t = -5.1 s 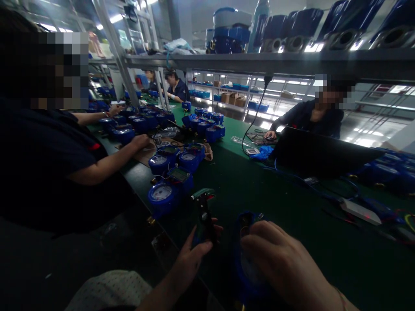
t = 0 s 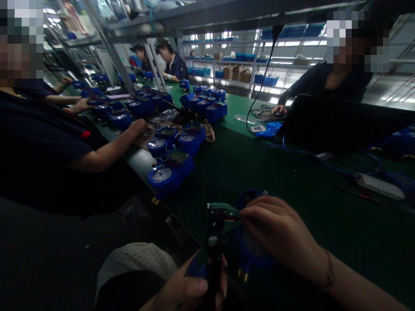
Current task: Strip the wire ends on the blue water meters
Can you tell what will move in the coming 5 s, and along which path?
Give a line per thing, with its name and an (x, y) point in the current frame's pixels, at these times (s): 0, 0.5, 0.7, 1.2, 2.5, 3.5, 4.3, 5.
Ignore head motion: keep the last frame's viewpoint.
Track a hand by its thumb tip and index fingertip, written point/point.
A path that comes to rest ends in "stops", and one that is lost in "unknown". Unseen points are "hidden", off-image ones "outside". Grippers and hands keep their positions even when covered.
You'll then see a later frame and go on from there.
black and green wire stripper: (215, 235) (213, 233) (213, 233) (202, 224) (228, 236) (229, 237) (200, 217) (214, 203)
blue water meter with loose wires: (254, 233) (253, 231) (252, 231) (255, 232) (259, 233) (260, 232) (265, 228) (270, 227)
left hand: (204, 288)/(224, 265) (201, 279)/(220, 262) (198, 280)/(220, 263) (186, 281)/(214, 245) (210, 310)/(241, 274) (215, 301)/(238, 278) (197, 254)/(202, 231) (207, 218)/(196, 201)
right hand: (246, 220)/(240, 217) (247, 220)/(240, 216) (246, 220)/(240, 217) (249, 222)/(240, 212) (263, 225)/(260, 224) (263, 228)/(262, 228) (310, 188)/(301, 179) (279, 230)/(271, 196)

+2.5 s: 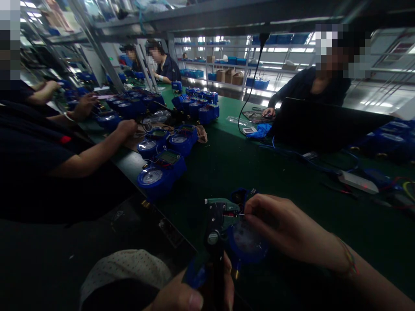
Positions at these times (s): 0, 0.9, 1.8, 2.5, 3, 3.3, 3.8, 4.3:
black and green wire stripper: (215, 233) (216, 235) (189, 217) (203, 203) (208, 195) (207, 195) (205, 196) (202, 195)
blue water meter with loose wires: (246, 229) (248, 228) (252, 224) (257, 223) (256, 217) (253, 220) (249, 221) (243, 220)
left hand: (198, 307)/(230, 270) (204, 298)/(228, 274) (188, 255)/(194, 232) (199, 218)/(188, 202) (205, 209)/(195, 195) stops
right hand: (250, 221)/(248, 220) (250, 224)/(249, 225) (292, 185)/(284, 176) (266, 226)/(260, 194) (262, 217)/(255, 190) (258, 215)/(253, 192) (257, 213)/(252, 191) (260, 216)/(252, 189)

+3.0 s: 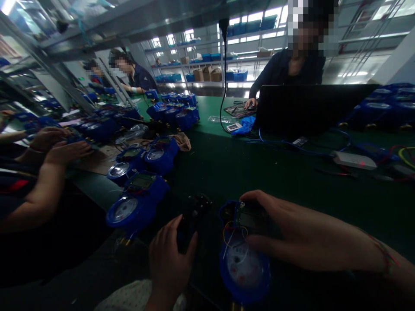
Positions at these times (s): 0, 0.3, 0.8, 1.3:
blue water meter with loose wires: (244, 251) (241, 253) (236, 256) (231, 253)
right hand: (253, 244)/(243, 203) (249, 239)/(242, 205) (248, 237)/(241, 204) (254, 237)/(240, 201)

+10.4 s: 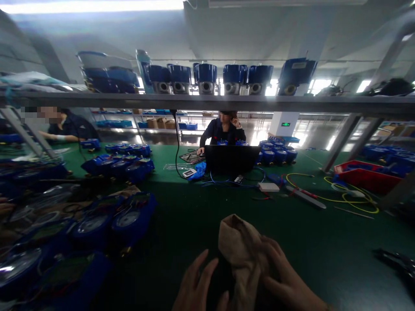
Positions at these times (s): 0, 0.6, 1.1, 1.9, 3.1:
beige cleaning cloth: (243, 257) (258, 233) (246, 222) (202, 223) (210, 192)
blue network cable: (230, 183) (230, 183) (235, 176) (228, 187) (234, 181)
right hand: (263, 272)/(256, 248) (244, 187)/(247, 184) (248, 182)/(251, 181) (240, 185)/(242, 180) (245, 174)/(247, 173)

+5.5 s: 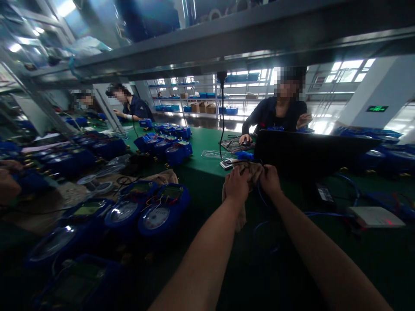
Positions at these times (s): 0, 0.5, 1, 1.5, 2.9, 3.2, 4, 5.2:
beige cleaning cloth: (240, 190) (222, 196) (208, 256) outside hidden hidden outside outside
left hand: (246, 179)/(248, 170) (229, 182)/(222, 177) (205, 223)/(202, 215) outside unknown

